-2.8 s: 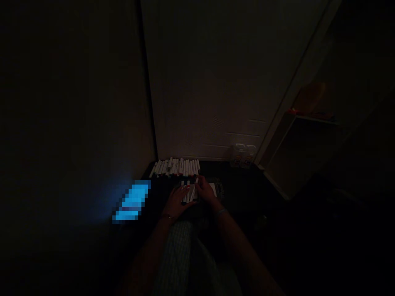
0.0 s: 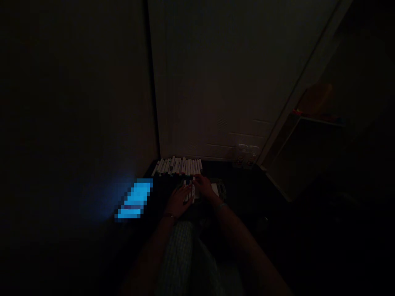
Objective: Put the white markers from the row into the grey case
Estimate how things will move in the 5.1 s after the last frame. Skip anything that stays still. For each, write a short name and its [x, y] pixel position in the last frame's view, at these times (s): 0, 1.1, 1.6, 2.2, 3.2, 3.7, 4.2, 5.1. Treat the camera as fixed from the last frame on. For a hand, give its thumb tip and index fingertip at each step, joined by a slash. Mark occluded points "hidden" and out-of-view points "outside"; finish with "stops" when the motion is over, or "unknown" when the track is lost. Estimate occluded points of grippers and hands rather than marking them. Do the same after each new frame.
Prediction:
left hand: [192, 198]/[194, 188] [192, 199]/[194, 189] [192, 199]/[195, 190] [192, 199]/[195, 190] [191, 200]/[194, 191] [191, 202]/[193, 198] [191, 206]/[192, 201] [191, 205]/[191, 202]
right hand: [194, 182]/[194, 176] [193, 183]/[193, 179] [193, 184]/[194, 179] [195, 182]/[193, 179] [195, 189]/[195, 181] stops

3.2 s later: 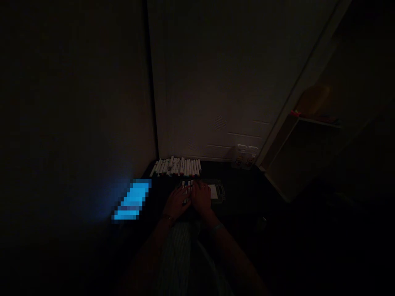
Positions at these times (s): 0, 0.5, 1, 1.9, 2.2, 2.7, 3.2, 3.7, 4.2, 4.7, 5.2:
left hand: [190, 201]/[193, 192] [190, 202]/[192, 199] [190, 206]/[191, 202] [190, 205]/[190, 203] [190, 206]/[190, 202] [190, 206]/[190, 202] [191, 205]/[193, 198] [191, 203]/[186, 186] stops
right hand: [194, 189]/[194, 182] [194, 191]/[193, 181] [192, 189]/[193, 181] [192, 190]/[193, 182] [192, 190]/[193, 183] [193, 190]/[193, 184] [197, 194]/[197, 191] [194, 197]/[192, 189] stops

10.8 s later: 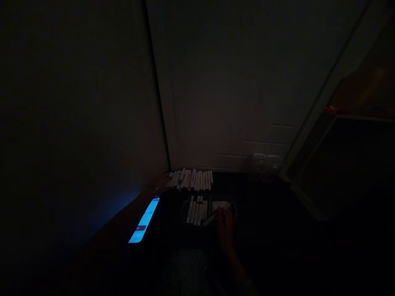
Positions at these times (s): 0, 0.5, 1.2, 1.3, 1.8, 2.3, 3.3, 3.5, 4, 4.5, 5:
white marker with a red band: [216, 215] [215, 214] [215, 213] [213, 210] [209, 206] [218, 200] [208, 206] [208, 207] [209, 205] [215, 197] [213, 202]
right hand: [221, 210]/[216, 214] [219, 211]/[215, 212] [217, 211]/[213, 214] [215, 212]/[212, 215] [211, 213]/[209, 215] [214, 211]/[213, 205] [208, 215]/[210, 203] [209, 215]/[211, 203] [208, 214]/[210, 204] [213, 202]/[211, 201] [218, 194]/[212, 197]

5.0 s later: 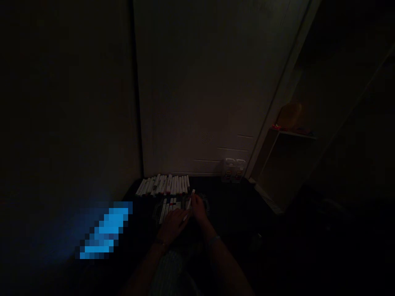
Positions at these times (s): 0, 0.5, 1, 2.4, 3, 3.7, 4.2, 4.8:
right hand: [194, 195]/[188, 199] [195, 197]/[191, 202] [190, 196]/[186, 200] [187, 200]/[187, 200] [190, 197]/[187, 198] [192, 197]/[193, 191] [194, 196]/[195, 190] [195, 196]/[195, 190]

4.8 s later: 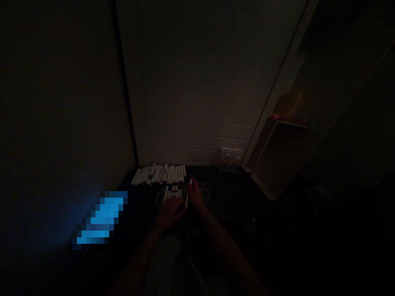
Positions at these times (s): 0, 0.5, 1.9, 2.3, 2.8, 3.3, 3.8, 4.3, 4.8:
left hand: [186, 209]/[185, 206] [184, 207]/[185, 205] [188, 211]/[185, 206] [188, 210]/[184, 205] [184, 206]/[183, 203] [181, 203]/[184, 197] [184, 209]/[185, 204] [183, 206]/[185, 199] unknown
right hand: [191, 185]/[192, 180] [191, 186]/[191, 180] [188, 187]/[187, 182] [186, 187]/[184, 184] [184, 184]/[182, 184] [188, 194]/[182, 191] [187, 196]/[184, 197] [189, 194]/[184, 195] [193, 193]/[187, 196]

